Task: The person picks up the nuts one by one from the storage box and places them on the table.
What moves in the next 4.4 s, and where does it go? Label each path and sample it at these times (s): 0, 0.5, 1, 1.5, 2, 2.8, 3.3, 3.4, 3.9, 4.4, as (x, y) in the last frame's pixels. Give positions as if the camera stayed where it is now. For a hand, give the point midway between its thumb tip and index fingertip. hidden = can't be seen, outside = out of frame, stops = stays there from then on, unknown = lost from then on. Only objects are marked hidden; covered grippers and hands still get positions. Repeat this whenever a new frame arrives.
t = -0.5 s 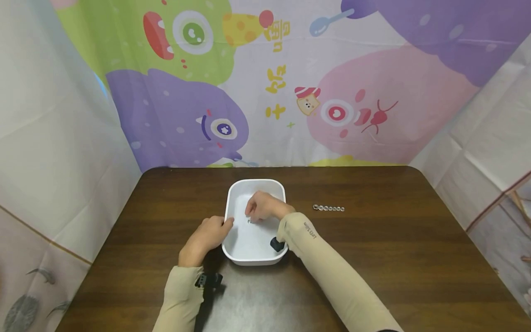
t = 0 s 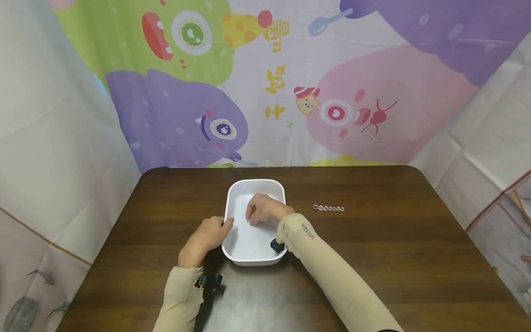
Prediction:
small silver metal nut: (249, 221) (249, 223) (248, 214) (258, 203) (285, 188) (337, 197) (345, 203) (345, 205) stops
right hand: (249, 219) (248, 219) (249, 211) (258, 201) (282, 188) (331, 196) (339, 202) (340, 203) stops

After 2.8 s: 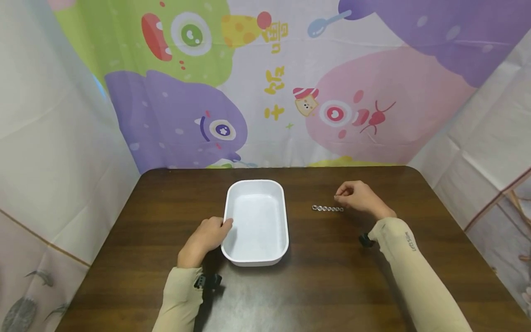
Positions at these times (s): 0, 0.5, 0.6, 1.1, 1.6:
small silver metal nut: (336, 197) (344, 204) (344, 205) stops
right hand: (330, 196) (338, 202) (339, 203) stops

